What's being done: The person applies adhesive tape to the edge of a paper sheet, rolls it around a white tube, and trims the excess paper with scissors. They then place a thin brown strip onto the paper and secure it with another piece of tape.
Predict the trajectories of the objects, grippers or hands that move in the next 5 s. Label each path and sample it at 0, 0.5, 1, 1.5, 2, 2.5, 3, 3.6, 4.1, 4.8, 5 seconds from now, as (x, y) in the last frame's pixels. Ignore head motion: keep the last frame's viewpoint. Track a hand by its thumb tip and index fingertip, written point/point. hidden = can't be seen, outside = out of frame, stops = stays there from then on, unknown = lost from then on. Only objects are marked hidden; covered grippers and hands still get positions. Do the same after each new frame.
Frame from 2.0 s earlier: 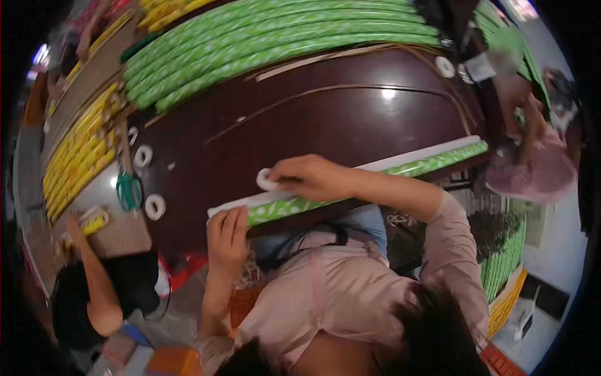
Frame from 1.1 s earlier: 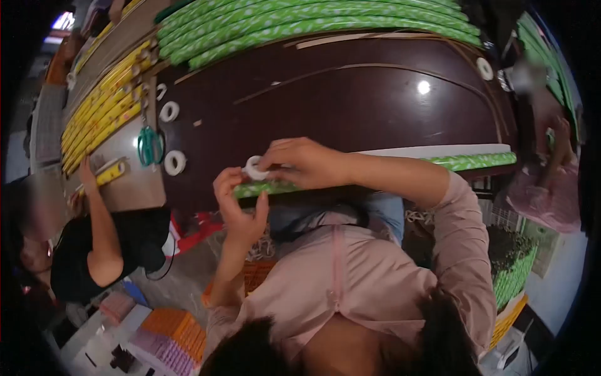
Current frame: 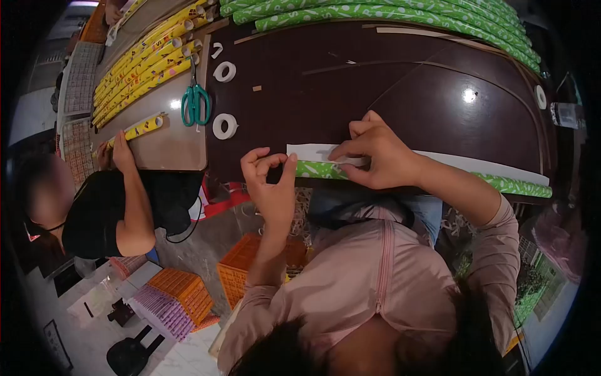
green patterned paper-wrapped tube: (424, 164) (423, 163) (420, 162) (422, 163) (423, 163) (424, 164) (421, 163) (421, 158) (406, 166) (424, 173) (426, 174)
small white tape roll: (353, 161) (357, 152) (357, 154) (358, 152) (357, 152) (356, 152) (355, 153) (356, 151) (393, 150) (464, 164) (462, 165)
left hand: (293, 156)/(268, 151) (290, 149)/(272, 151) (290, 148)/(272, 151) (289, 146)/(272, 151) (289, 144)/(273, 149) (289, 144)/(273, 150) (274, 146)/(268, 144) (337, 174)/(331, 151) (333, 170)/(329, 149) stops
right hand: (346, 167)/(339, 161) (344, 161)/(340, 154) (345, 158)/(340, 155) (346, 155)/(339, 151) (345, 155)/(338, 150) (344, 155)/(340, 150) (344, 154)/(342, 152) (345, 155)/(344, 152) (381, 164)/(386, 147) (448, 168)/(459, 154) (447, 167)/(457, 153)

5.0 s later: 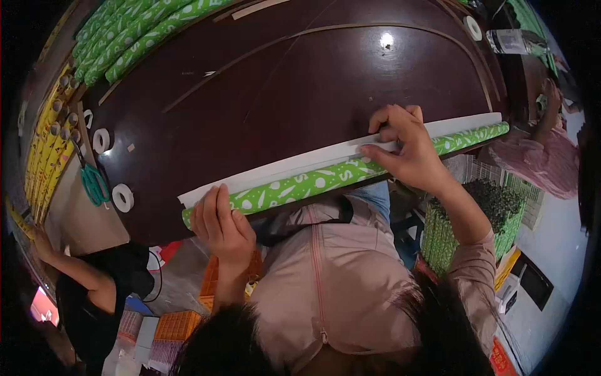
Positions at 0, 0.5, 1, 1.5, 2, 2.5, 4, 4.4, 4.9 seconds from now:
green patterned paper-wrapped tube: (343, 170) (336, 172) (346, 168) (354, 169) (343, 169) (336, 167) (366, 160) (373, 158) (363, 161)
small white tape roll: (387, 144) (385, 143) (382, 143) (380, 142) (379, 143) (375, 143) (453, 125) (451, 124) (446, 125)
left hand: (231, 209)/(221, 186) (230, 209)/(222, 186) (230, 209)/(223, 187) (229, 209)/(222, 186) (244, 206)/(232, 182) (336, 190)/(320, 156) (312, 187)/(318, 162) (312, 189)/(320, 160) (306, 190)/(314, 161)
right hand: (369, 151)/(376, 132) (366, 149)/(373, 131) (368, 150)/(373, 133) (366, 147)/(370, 129) (365, 146)/(370, 130) (359, 145)/(363, 129) (434, 126)/(446, 111) (434, 127)/(445, 111) (431, 126)/(441, 113)

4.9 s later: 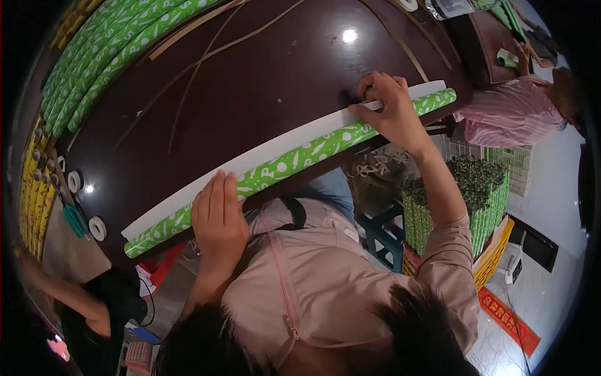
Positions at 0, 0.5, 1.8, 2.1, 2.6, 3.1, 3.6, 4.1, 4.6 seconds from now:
green patterned paper-wrapped tube: (282, 163) (285, 160) (318, 138) (320, 135) (319, 136) (306, 142) (313, 144) (312, 140) (308, 141)
small white tape roll: (372, 105) (367, 112) (446, 92) (444, 91) (439, 89) (432, 91) (429, 91) (440, 91) (440, 91)
long thin brown strip: (265, 27) (265, 27) (265, 27) (265, 27) (265, 27) (265, 27) (265, 27) (272, 2) outside
left hand: (231, 200)/(228, 173) (271, 188)/(251, 157) (353, 153)/(339, 116) (352, 151)/(340, 116) (351, 151)/(339, 117) (324, 155)/(326, 123) (361, 140)/(366, 112) (358, 134)/(364, 113) (360, 134)/(363, 114)
right hand: (355, 110)/(363, 94) (347, 115)/(353, 99) (421, 93)/(431, 83) (416, 95)/(426, 81) (413, 91)/(426, 80) (406, 92)/(416, 81) (399, 90)/(411, 82) (396, 62)/(402, 59) (417, 28)/(416, 16)

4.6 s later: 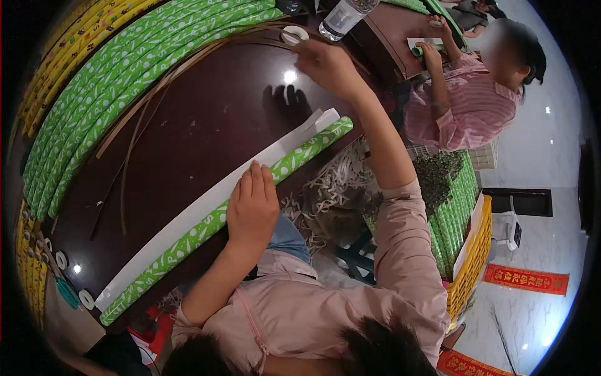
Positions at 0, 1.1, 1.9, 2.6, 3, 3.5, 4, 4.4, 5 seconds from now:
green patterned paper-wrapped tube: (220, 206) (226, 200) (224, 195) (225, 191) (225, 192) (226, 193) (219, 195) (207, 207) (209, 208)
small white tape roll: (324, 119) (351, 106) (345, 109) (341, 108) (340, 107) (337, 109) (335, 108) (338, 111) (334, 105)
left hand: (264, 186)/(261, 168) (264, 188)/(262, 168) (250, 195)/(249, 171) (251, 194)/(248, 170) (254, 194)/(249, 171) (254, 194)/(249, 171) (254, 194)/(248, 173) stops
right hand: (299, 64)/(295, 52) (341, 110)/(349, 105) (331, 118)/(334, 113) (324, 115)/(329, 109) (322, 116)/(328, 110) (322, 114)/(328, 110) (323, 115)/(327, 109) (333, 113)/(336, 107) (319, 159)/(311, 140)

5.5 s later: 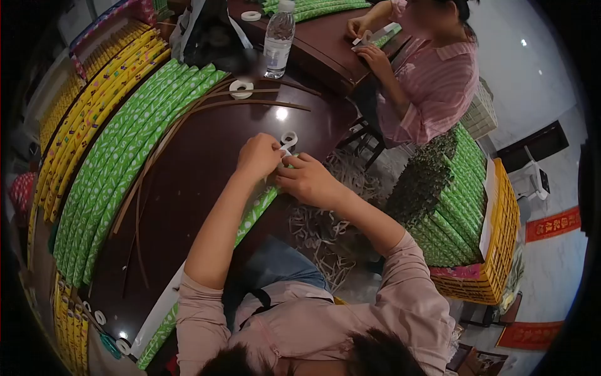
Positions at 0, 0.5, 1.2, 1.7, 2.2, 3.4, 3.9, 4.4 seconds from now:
green patterned paper-wrapped tube: (230, 237) (238, 229) (198, 273) (196, 273) (253, 219) (249, 222) (199, 261) (186, 272)
small white tape roll: (289, 139) (288, 142) hidden hidden hidden (284, 111) stops
left hand: (277, 150)/(272, 147) (280, 152)/(278, 148) (284, 154)/(284, 156) (283, 149)/(281, 152) (283, 151)/(279, 151) (275, 141)/(277, 140) (268, 173)/(264, 165) (171, 314)/(152, 300)
right hand: (286, 190)/(272, 179) (293, 147)/(285, 142) (281, 155)/(278, 150) (281, 163)/(280, 158) (298, 155)/(288, 146) (278, 195)/(277, 173) (256, 234)/(246, 216) (267, 203)/(265, 183)

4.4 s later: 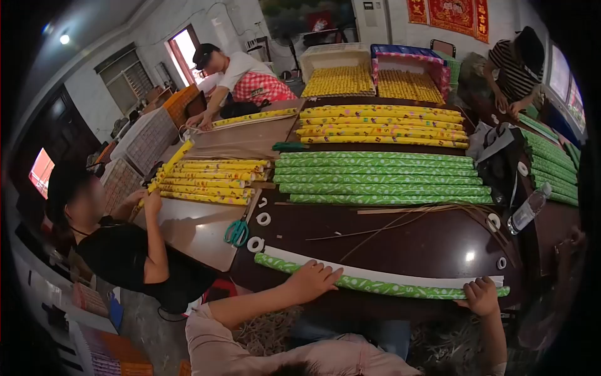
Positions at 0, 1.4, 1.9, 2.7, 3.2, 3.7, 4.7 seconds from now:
left hand: (332, 288)/(341, 269) (325, 290)/(334, 275) (330, 295)/(336, 270) (314, 288)/(321, 276) (318, 291)/(321, 277) (289, 271)/(276, 252) (289, 267)/(273, 250)
right hand: (455, 302)/(468, 290) (401, 302)/(408, 287) (409, 298)/(413, 284) (301, 260)/(300, 255) (295, 264)/(294, 259) (292, 264)/(293, 261) (293, 268)/(296, 265)

